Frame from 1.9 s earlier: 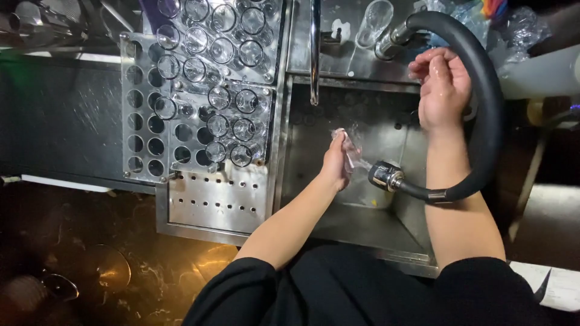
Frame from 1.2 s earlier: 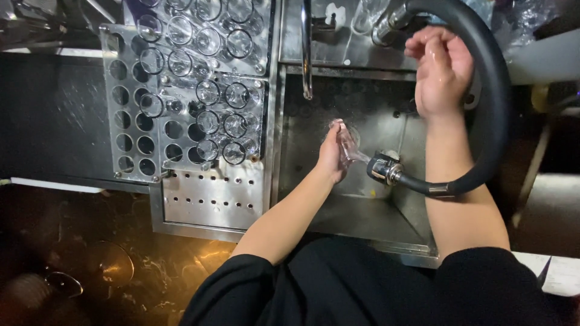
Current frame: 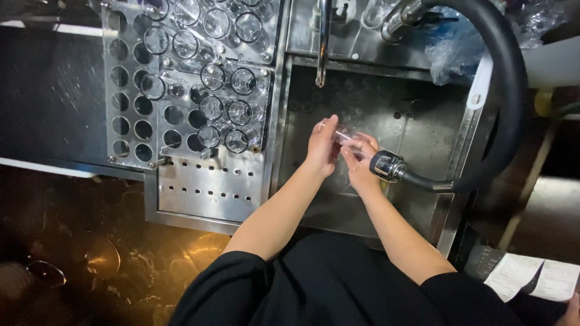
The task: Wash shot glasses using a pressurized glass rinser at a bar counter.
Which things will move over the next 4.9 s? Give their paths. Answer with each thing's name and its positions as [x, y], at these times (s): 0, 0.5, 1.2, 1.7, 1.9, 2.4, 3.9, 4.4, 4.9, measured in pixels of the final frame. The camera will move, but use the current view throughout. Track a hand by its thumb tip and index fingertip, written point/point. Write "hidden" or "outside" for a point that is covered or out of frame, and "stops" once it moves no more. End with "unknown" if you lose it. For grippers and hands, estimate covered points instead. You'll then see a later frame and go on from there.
left hand: [334, 119]/[333, 122] [333, 123]/[325, 116] [334, 124]/[322, 112] [320, 111]/[333, 116] [350, 120]/[343, 124] [356, 128]/[337, 121] [344, 139]/[340, 123] [342, 133]/[347, 134] [349, 133]/[351, 134]
right hand: [341, 148]/[345, 142] [339, 149]/[344, 143] [341, 148]/[343, 144] [334, 150]/[338, 142] [341, 152]/[343, 146] [344, 157]/[350, 151] [372, 136]/[377, 131] [355, 174]/[362, 163] [359, 166]/[360, 171]

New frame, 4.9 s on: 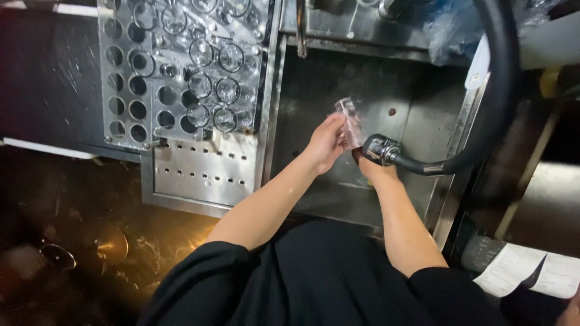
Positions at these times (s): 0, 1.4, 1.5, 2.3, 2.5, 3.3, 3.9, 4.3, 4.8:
tall clear shot glass: [350, 123] [348, 119] [347, 119] [345, 120] [343, 116] [338, 118] [337, 116] [336, 114] [332, 107]
left hand: [345, 117]/[348, 119] [350, 111]/[349, 108] [350, 112]/[349, 108] [351, 132]/[345, 112] [343, 117]/[334, 103] [340, 126]/[335, 107] [334, 117]/[335, 110] [335, 118]/[332, 104] [334, 119]/[330, 92]

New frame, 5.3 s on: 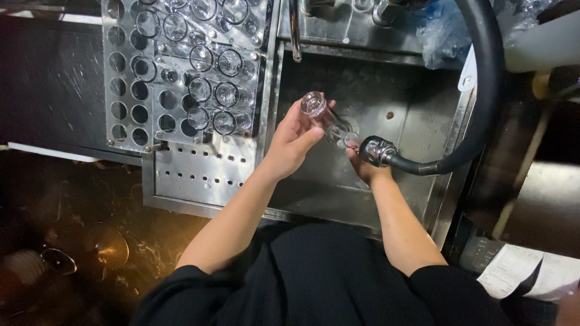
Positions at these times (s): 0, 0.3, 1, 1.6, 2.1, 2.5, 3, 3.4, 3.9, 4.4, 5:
tall clear shot glass: [324, 115] [290, 141] [171, 100] [171, 84] [179, 78] stops
tall clear shot glass: [351, 143] [345, 141] [338, 145] [336, 145] [334, 143] [339, 142] [337, 144] [333, 147] [334, 144] [343, 145] [333, 144]
left hand: [326, 129]/[323, 95] [280, 158]/[282, 129] [181, 103]/[161, 87] [180, 90]/[154, 68] [190, 93]/[198, 93] [327, 152]/[324, 144] [326, 156]/[335, 134] [318, 137]/[326, 143] [317, 140]/[321, 129] [327, 132]/[331, 151] [319, 136]/[322, 128]
right hand: [344, 153]/[351, 153] [346, 154]/[350, 150] [343, 153]/[344, 149] [341, 155]/[342, 150] [341, 154]/[341, 148] [340, 154]/[342, 148] [346, 146]/[350, 143] [344, 150]/[339, 149] [342, 149]/[337, 144] [340, 151]/[345, 149] [337, 153]/[338, 151]

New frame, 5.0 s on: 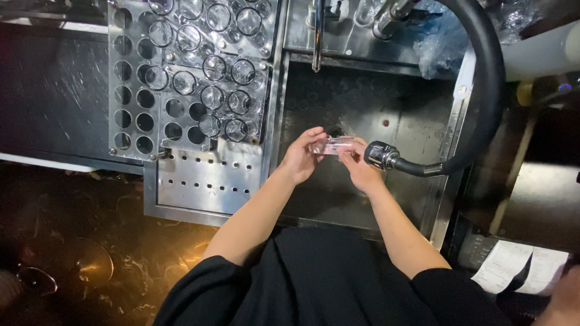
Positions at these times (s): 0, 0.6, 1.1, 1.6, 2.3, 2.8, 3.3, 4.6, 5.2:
tall clear shot glass: [333, 146] [342, 148] [343, 148] [339, 143] [342, 148] [347, 145] [348, 143] [339, 138] [343, 135]
left hand: [319, 138]/[321, 130] [330, 154]/[337, 141] [331, 136]/[331, 150] [328, 150]/[329, 135] [325, 130]/[332, 142] [326, 137]/[328, 146] [333, 134]/[327, 146] [328, 126]/[316, 127] [339, 126]/[333, 129]
right hand: [337, 154]/[337, 152] [340, 148]/[343, 148] [338, 145]/[354, 135] [335, 152]/[346, 135] [331, 152]/[342, 138] [337, 147]/[349, 135] [347, 142]/[357, 131] [337, 147]/[348, 134] [337, 145]/[352, 130]

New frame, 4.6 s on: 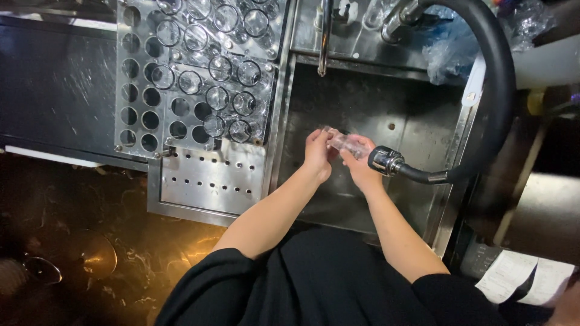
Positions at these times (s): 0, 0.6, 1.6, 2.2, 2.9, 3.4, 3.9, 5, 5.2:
tall clear shot glass: [344, 142] [349, 139] [342, 140] [340, 140] [346, 131] [326, 134] [341, 136] [272, 167] [220, 156]
tall clear shot glass: hidden hidden hidden hidden [366, 114] [383, 135] [374, 147] [340, 141] [341, 139]
left hand: [333, 130]/[322, 130] [345, 130]/[338, 133] [340, 119]/[327, 119] [344, 124]/[340, 131] [357, 133]/[344, 128] [332, 148]/[323, 124] [336, 137]/[340, 135] [280, 179]/[277, 156] [232, 173]/[221, 155]
right hand: [342, 151]/[354, 139] [342, 149]/[357, 135] [342, 151]/[353, 139] [376, 144]/[375, 138] [363, 120]/[369, 117] [365, 135]/[386, 144] [358, 153]/[380, 157] [342, 151]/[355, 147] [341, 149]/[356, 145]

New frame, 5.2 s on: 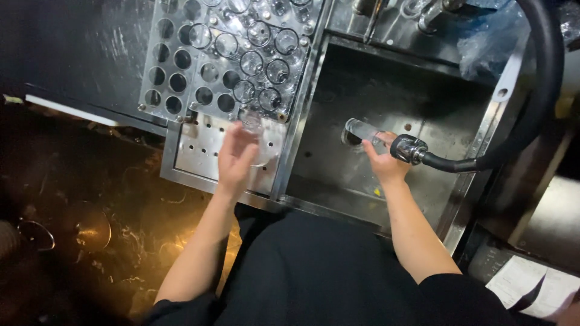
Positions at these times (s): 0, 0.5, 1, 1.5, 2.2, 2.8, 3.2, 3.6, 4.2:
tall clear shot glass: [249, 126] [199, 84] [194, 79] [196, 74] [200, 68] stops
tall clear shot glass: [363, 130] [361, 139] [364, 139] [362, 137] [377, 141] [362, 137] [367, 137] stops
left hand: [260, 144]/[251, 125] [212, 98]/[192, 80] [210, 82]/[185, 57] [221, 79]/[215, 64] [364, 155]/[378, 129] [359, 124]/[358, 132] [361, 118]/[356, 120] [360, 121]/[355, 125] [360, 122]/[359, 139]
right hand: [363, 140]/[379, 138] [361, 145]/[375, 140] [361, 144]/[374, 139] [362, 143]/[374, 138] [379, 139]/[388, 131] [376, 126]/[377, 129] [357, 141]/[367, 130] [357, 140]/[373, 128] [364, 134]/[381, 122]

